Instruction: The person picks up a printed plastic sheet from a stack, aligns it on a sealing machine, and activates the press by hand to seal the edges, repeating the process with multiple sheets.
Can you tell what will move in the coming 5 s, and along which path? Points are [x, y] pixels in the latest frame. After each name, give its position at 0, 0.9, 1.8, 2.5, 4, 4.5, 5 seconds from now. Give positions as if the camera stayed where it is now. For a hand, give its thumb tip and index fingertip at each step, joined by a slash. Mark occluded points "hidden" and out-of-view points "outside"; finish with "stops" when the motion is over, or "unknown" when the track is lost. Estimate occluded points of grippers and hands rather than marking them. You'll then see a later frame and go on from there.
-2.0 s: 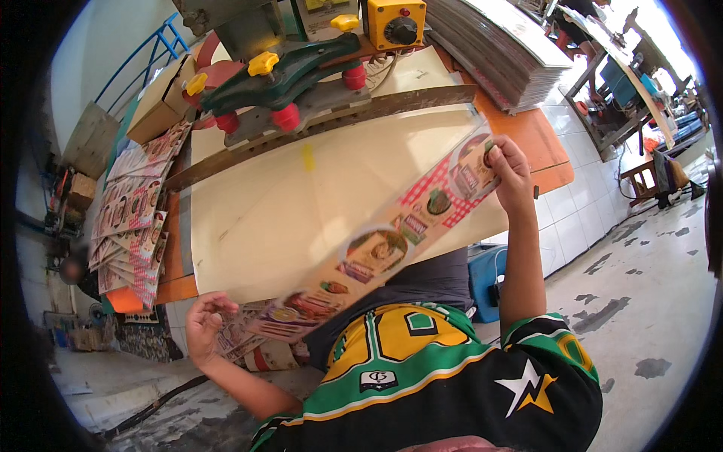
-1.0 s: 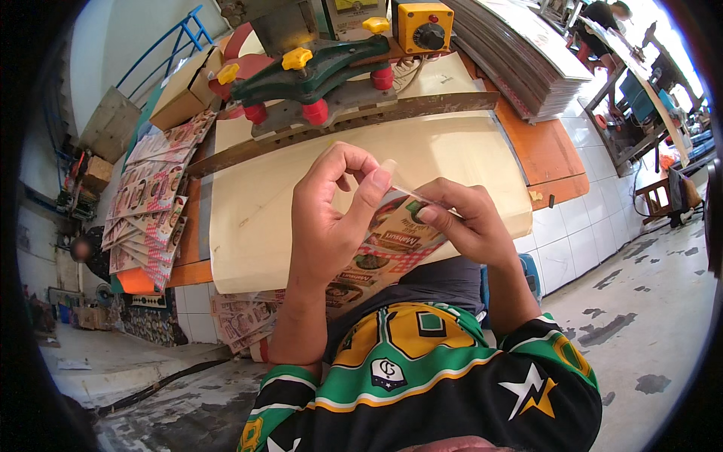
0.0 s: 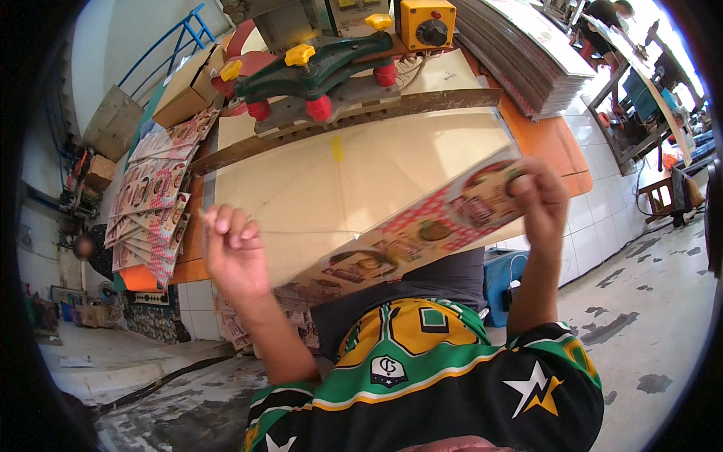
printed plastic sheet: [401, 243] [511, 201] [303, 232] [140, 158] [167, 145] stops
printed plastic sheet: [540, 32] [540, 32] [540, 32] [540, 32] [540, 32] [546, 11] [548, 3]
left hand: [205, 219]/[212, 221] [182, 326]/[183, 331] [341, 315]/[315, 258] [119, 172]/[129, 175] [259, 385]/[262, 351] [251, 352]/[255, 327] [257, 348]/[260, 318]
right hand: [517, 180]/[505, 170] [632, 180]/[626, 168] [480, 199]/[470, 185] [439, 252]/[427, 247] [596, 70]/[596, 78] [590, 66]/[594, 82] [601, 44]/[595, 46]

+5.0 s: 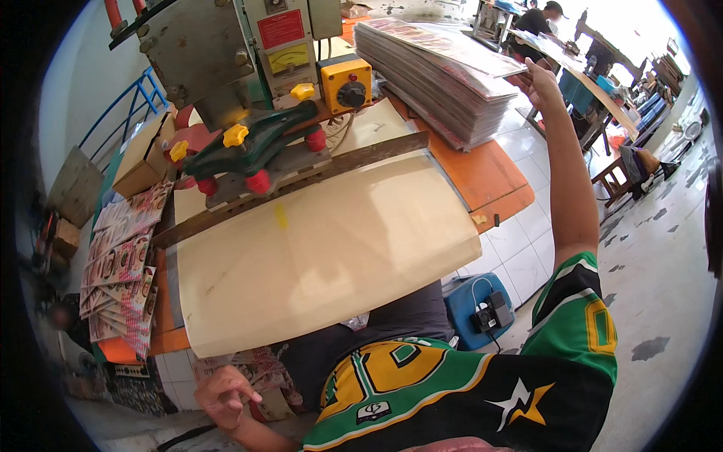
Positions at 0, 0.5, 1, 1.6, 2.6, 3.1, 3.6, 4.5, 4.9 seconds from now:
printed plastic sheet: [450, 45] [453, 41] [516, 67] [362, 243] [344, 261] [330, 262] [321, 237] [308, 236] [299, 220]
left hand: [239, 406]/[237, 380] [228, 402]/[232, 382] [222, 384]/[230, 364] [197, 287]/[206, 245] [173, 266]/[188, 266] [181, 273]/[191, 273] [160, 283]/[170, 279] [194, 275]/[191, 262] [191, 253]/[192, 245]
right hand: [524, 58]/[519, 62] [536, 60]/[531, 55] [609, 145]/[602, 133] [543, 168]/[530, 159] [500, 143]/[487, 143] [483, 153]/[470, 162] [472, 158]/[451, 172] [425, 189]/[423, 180] [412, 174]/[409, 169]

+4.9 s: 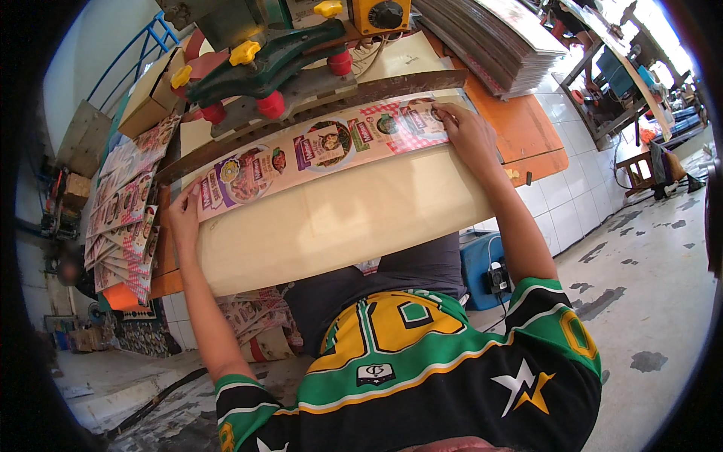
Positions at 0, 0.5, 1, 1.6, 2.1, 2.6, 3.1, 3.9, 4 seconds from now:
left hand: [195, 189]/[197, 181] [197, 186]/[198, 178] [198, 185]/[199, 180] [198, 189]/[200, 182] [196, 189]/[197, 183] [196, 187]/[197, 183] [197, 203]/[198, 197] [198, 216]/[199, 207] [197, 217]/[199, 207]
right hand: [442, 113]/[439, 107] [441, 112]/[440, 106] [444, 113]/[441, 105] [446, 114]/[442, 104] [441, 113]/[440, 107] [443, 114]/[440, 107] [447, 120]/[443, 112] [453, 128]/[447, 119] [453, 128]/[447, 118]

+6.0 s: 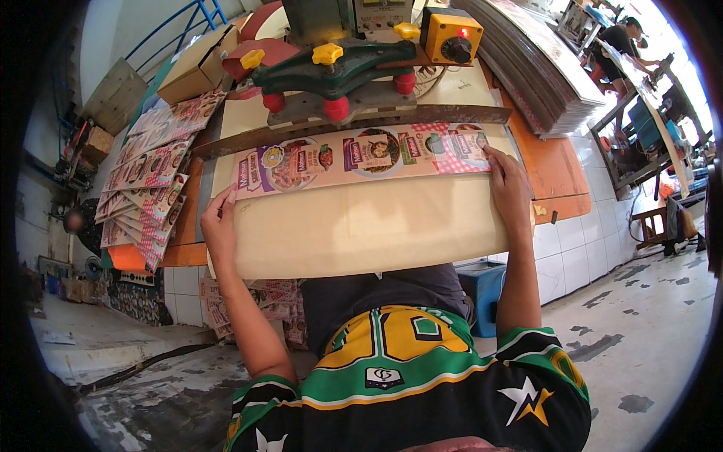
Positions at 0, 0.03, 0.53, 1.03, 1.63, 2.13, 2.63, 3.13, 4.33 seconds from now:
printed plastic sheet: [357, 156] [357, 156] [357, 157] [356, 156] [357, 156] [356, 156] [355, 156] [356, 156] [354, 190]
left hand: [231, 194]/[232, 185] [231, 194]/[232, 185] [231, 194]/[233, 186] [231, 194]/[232, 186] [231, 189]/[233, 183] [237, 166]/[238, 156] [238, 167]/[238, 159] [235, 169]/[234, 158] [214, 221]/[200, 207]
right hand: [494, 159]/[489, 146] [494, 159]/[489, 146] [494, 160]/[489, 146] [494, 159]/[489, 147] [492, 156]/[490, 146] [479, 139]/[479, 131] unknown

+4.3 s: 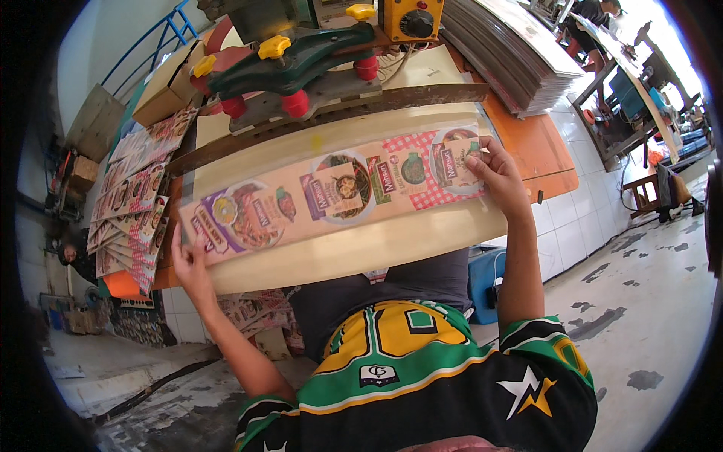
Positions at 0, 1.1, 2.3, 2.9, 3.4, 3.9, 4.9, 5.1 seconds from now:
printed plastic sheet: [328, 192] [351, 262] [359, 261] [496, 221] [479, 198] [338, 178] [135, 163] [140, 148]
thin clear plastic strip: hidden [366, 183] [290, 229] hidden hidden hidden hidden hidden
left hand: [198, 239]/[183, 226] [353, 203]/[350, 177] [210, 215]/[217, 218] [118, 331]/[120, 336] [179, 329]/[183, 329] [297, 332]/[295, 292] [110, 183]/[112, 190] [137, 193]/[128, 191]
right hand: [471, 156]/[466, 145] [410, 213]/[402, 205] [465, 201]/[457, 190] [629, 162]/[622, 147] [610, 176]/[604, 163] [533, 165]/[518, 148] [425, 206]/[418, 206] [429, 208]/[422, 208]

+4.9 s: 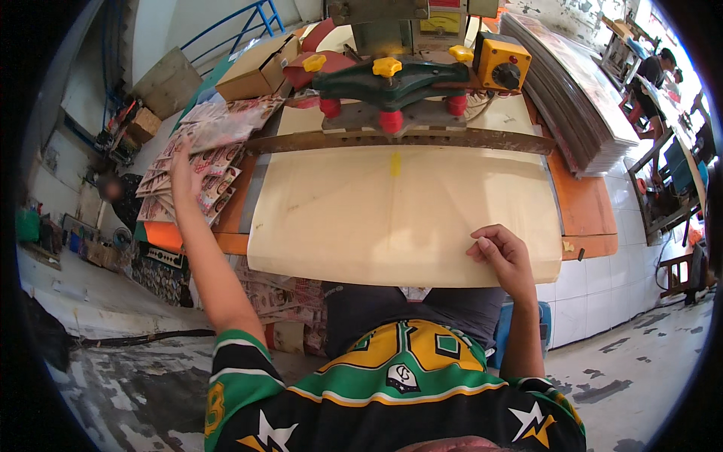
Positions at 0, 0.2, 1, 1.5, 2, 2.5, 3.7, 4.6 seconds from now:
printed plastic sheet: [217, 127] [229, 114] stops
printed plastic sheet: [582, 77] [582, 77] [582, 77] [581, 70] [580, 66] [580, 66] [602, 103] [590, 151]
left hand: [187, 136]/[184, 143] [215, 153]/[203, 149] [309, 232]/[311, 220] [310, 232]/[314, 222] [313, 230]/[318, 222] [314, 229]/[318, 223] [314, 227]/[318, 223] [298, 229]/[312, 224]
right hand: [482, 240]/[476, 239] [485, 242]/[478, 241] [613, 145]/[626, 129] [610, 130]/[618, 123] [612, 125]/[616, 119] [615, 121]/[616, 110] [656, 173]/[639, 172] [650, 272]/[648, 253]

